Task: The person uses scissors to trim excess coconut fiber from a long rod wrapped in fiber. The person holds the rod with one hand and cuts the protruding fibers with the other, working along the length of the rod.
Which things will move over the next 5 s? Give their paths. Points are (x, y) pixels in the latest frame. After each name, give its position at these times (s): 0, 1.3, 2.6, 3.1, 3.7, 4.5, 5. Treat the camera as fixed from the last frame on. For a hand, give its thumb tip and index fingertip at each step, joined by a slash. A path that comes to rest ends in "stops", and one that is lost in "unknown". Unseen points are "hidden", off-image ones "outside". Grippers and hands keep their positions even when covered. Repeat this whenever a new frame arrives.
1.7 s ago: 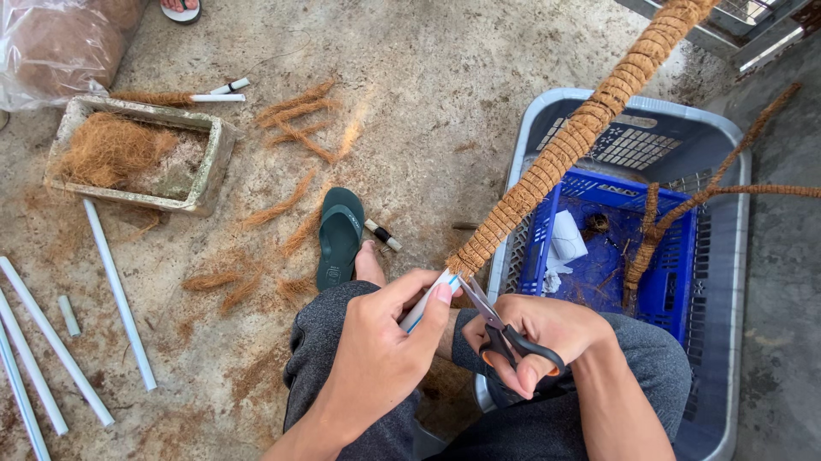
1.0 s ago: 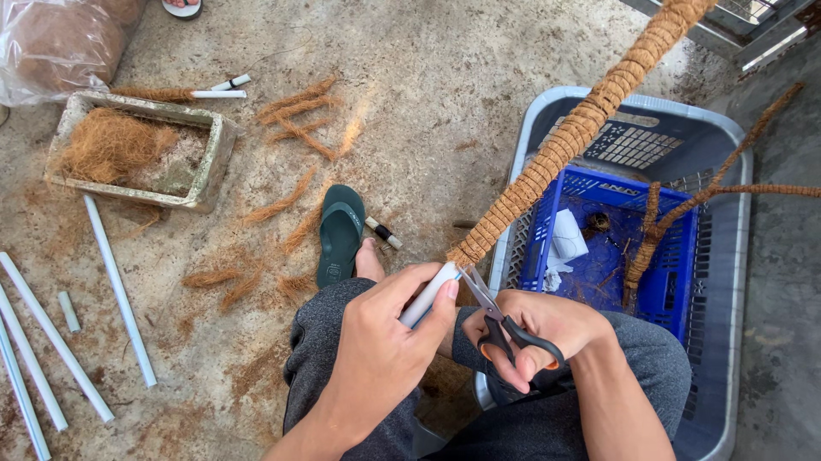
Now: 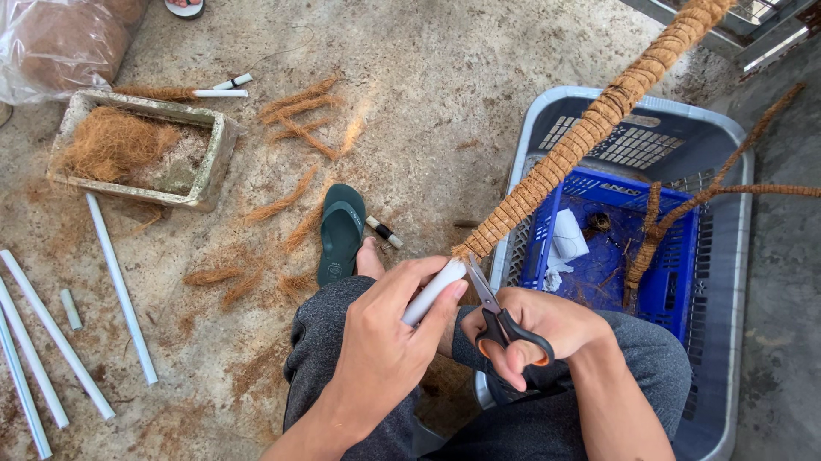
coconut fiber wrapped rod: (575, 143) (601, 153) (520, 142) (584, 148) (575, 144) (604, 158) (562, 147)
left hand: (458, 288)/(446, 266) (460, 293)/(447, 261) (441, 286)/(428, 263) (458, 298)/(444, 272) (453, 295)/(442, 268) (459, 297)/(443, 282) (450, 289)/(433, 268)
right hand: (520, 366)/(523, 381) (547, 361)/(528, 379) (530, 369)/(529, 384) (546, 370)/(530, 384) (551, 369)/(527, 385) (540, 369)/(531, 385) (534, 374)/(529, 387)

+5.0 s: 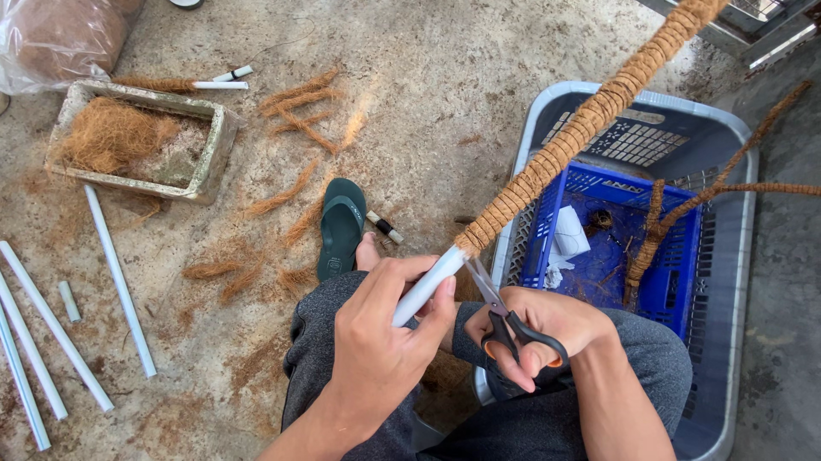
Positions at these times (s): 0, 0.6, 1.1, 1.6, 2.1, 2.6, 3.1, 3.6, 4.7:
coconut fiber wrapped rod: (568, 141) (585, 142) (589, 146) (570, 142) (584, 143) (591, 146) (566, 144) (529, 135) (429, 167)
black and orange scissors: (502, 314) (501, 315) (506, 316) (504, 317) (503, 317) (505, 317) (510, 312) (539, 261) (506, 319)
left hand: (451, 285)/(435, 264) (456, 292)/(440, 266) (458, 292)/(442, 266) (449, 289)/(433, 262) (455, 291)/(439, 265) (457, 293)/(441, 267) (446, 283)/(430, 261) (427, 279)/(421, 271) (430, 276)/(453, 251)
right hand: (536, 372)/(530, 384) (518, 369)/(531, 378) (535, 368)/(531, 383) (532, 377)/(531, 385) (515, 377)/(528, 377) (522, 372)/(530, 375) (558, 365)/(533, 371) (564, 309)/(501, 337) (468, 373)/(449, 355)

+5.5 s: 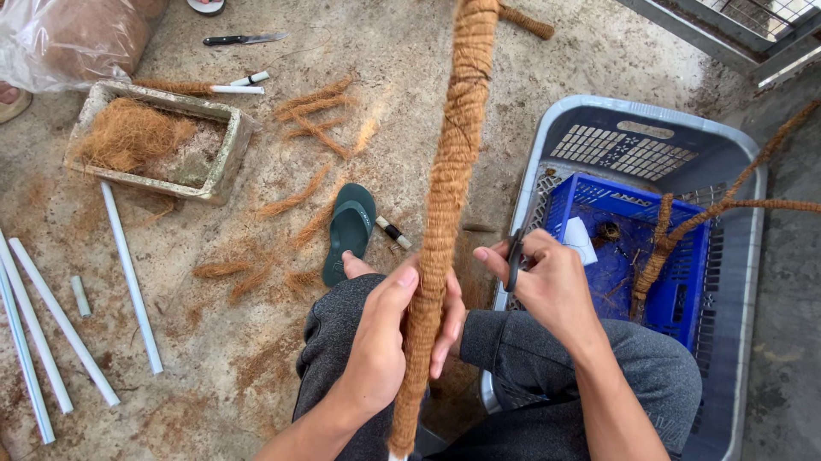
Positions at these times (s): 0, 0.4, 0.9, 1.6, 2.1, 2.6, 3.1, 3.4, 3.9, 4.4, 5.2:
coconut fiber wrapped rod: (449, 186) (464, 216) (471, 233) (497, 259) (482, 258) (472, 258) (473, 262) (470, 260) (470, 273) (441, 262) (446, 271)
black and orange scissors: (514, 259) (525, 238) (526, 266) (520, 263) (516, 270) (517, 269) (508, 271) (509, 269) (511, 276) (485, 276) (486, 278)
left hand: (409, 269)/(456, 284) (422, 270)/(469, 289) (443, 284)/(475, 303) (470, 296)/(493, 322) (468, 294)/(484, 314) (459, 288)/(479, 314) (466, 290)/(475, 315) (456, 286)/(472, 311) (459, 291)/(474, 313) (437, 287)/(445, 298) (447, 301)/(433, 314)
right hand: (482, 258)/(498, 256) (489, 248)/(523, 232) (497, 250)/(527, 250) (518, 259)/(540, 253) (519, 276)/(538, 265) (519, 252)/(541, 275) (509, 260)/(537, 273) (511, 259)/(534, 272) (500, 267)/(537, 268) (493, 286)/(519, 284) (494, 287)/(518, 284)

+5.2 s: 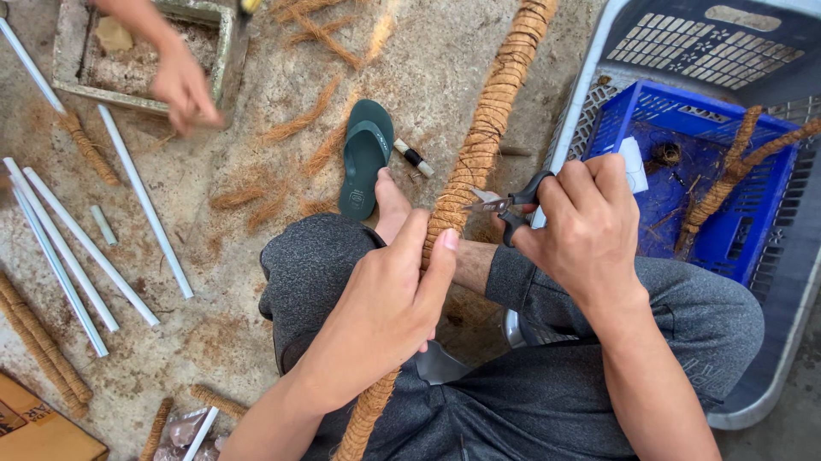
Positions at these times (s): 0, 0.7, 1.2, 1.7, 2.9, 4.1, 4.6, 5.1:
coconut fiber wrapped rod: (454, 205) (456, 202) (453, 195) (473, 207) (480, 192) (469, 193) (472, 192) (480, 190)
black and orange scissors: (509, 205) (509, 199) (535, 187) (530, 184) (532, 185) (526, 199) (522, 201) (526, 196)
left hand: (454, 243)/(439, 256) (457, 235)/(449, 247) (445, 238)/(451, 254) (455, 248)/(463, 263) (479, 255)/(473, 241) (473, 248)/(456, 226) (474, 249)/(455, 218) (468, 241)/(460, 234)
right hand: (519, 215)/(548, 213) (515, 199)/(545, 208) (519, 183)/(567, 195) (509, 187)/(568, 185) (512, 188)/(572, 186) (525, 170)/(572, 204) (523, 185)/(569, 201) (525, 188)/(564, 189)

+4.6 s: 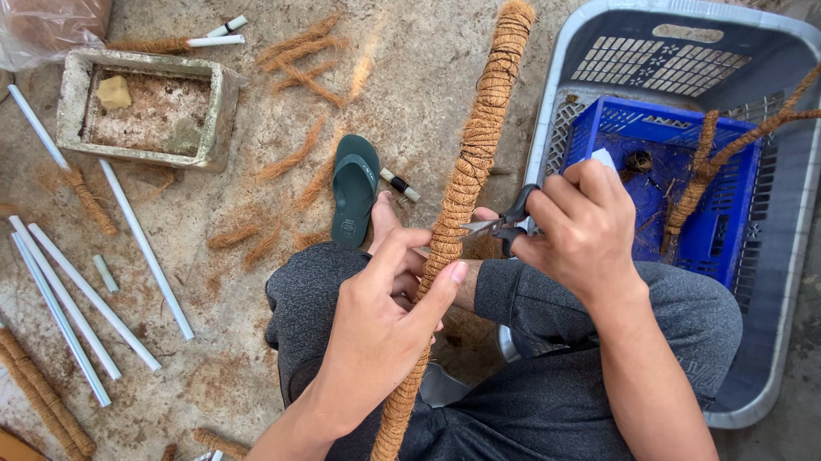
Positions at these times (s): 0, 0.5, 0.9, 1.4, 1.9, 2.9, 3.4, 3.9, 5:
coconut fiber wrapped rod: (453, 220) (461, 218) (445, 219) (452, 214) (439, 209) (491, 273) (477, 305) (470, 316) (452, 322)
black and orange scissors: (504, 225) (508, 220) (500, 224) (511, 218) (494, 222) (582, 230) (573, 259) (588, 273) (610, 283)
left hand: (458, 274)/(440, 246) (452, 267)/(446, 260) (449, 268)/(426, 264) (455, 264)/(428, 251) (456, 257)/(427, 247) (472, 295)/(489, 299) (462, 320)/(479, 338) (449, 323)/(479, 345) (433, 327)/(445, 366)
right hand: (504, 210)/(547, 224) (506, 213)/(542, 213) (503, 212)/(542, 221) (519, 214)/(545, 217) (475, 232)/(522, 235) (590, 195)/(624, 185) (679, 231)/(656, 177) (711, 177)/(698, 174) (720, 205)/(756, 208)

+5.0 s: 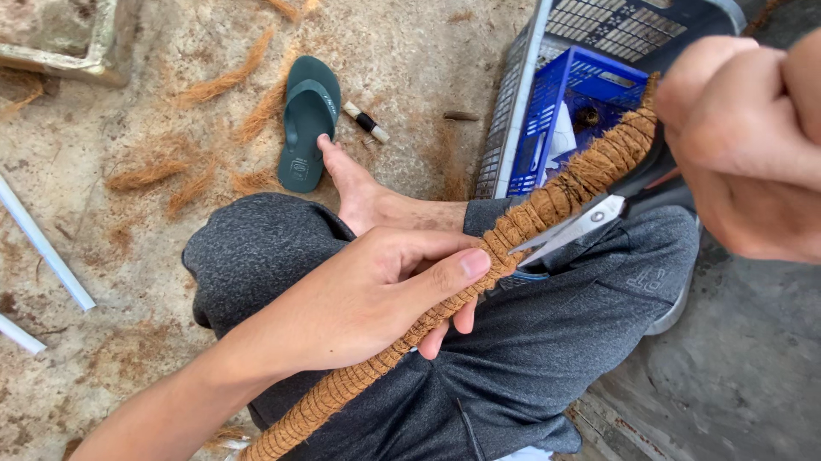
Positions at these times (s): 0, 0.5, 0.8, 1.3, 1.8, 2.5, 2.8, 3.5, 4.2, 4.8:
coconut fiber wrapped rod: (494, 254) (498, 249) (497, 244) (462, 214) (437, 198) (412, 180) (419, 122) (451, 107) (417, 150) (337, 193)
black and orange scissors: (616, 205) (626, 214) (635, 217) (596, 222) (557, 193) (560, 131) (500, 137) (523, 108) (486, 95) (407, 80)
left hand: (481, 257)/(482, 307) (479, 258)/(495, 298) (471, 254)/(508, 284) (437, 238)/(472, 273) (417, 219)/(469, 215) (387, 206)/(439, 200) (387, 177)/(443, 183) (445, 161)/(449, 170) (429, 196)/(408, 192) (355, 237)/(283, 188)
right hand: (719, 113)/(762, 106) (710, 137)/(766, 127) (715, 165)/(771, 154) (646, 231)/(721, 227) (604, 195)/(693, 201) (550, 123)/(602, 121) (452, 141)/(469, 97) (485, 107)/(525, 96) (474, 93)/(528, 83) (422, 66)/(455, 30)

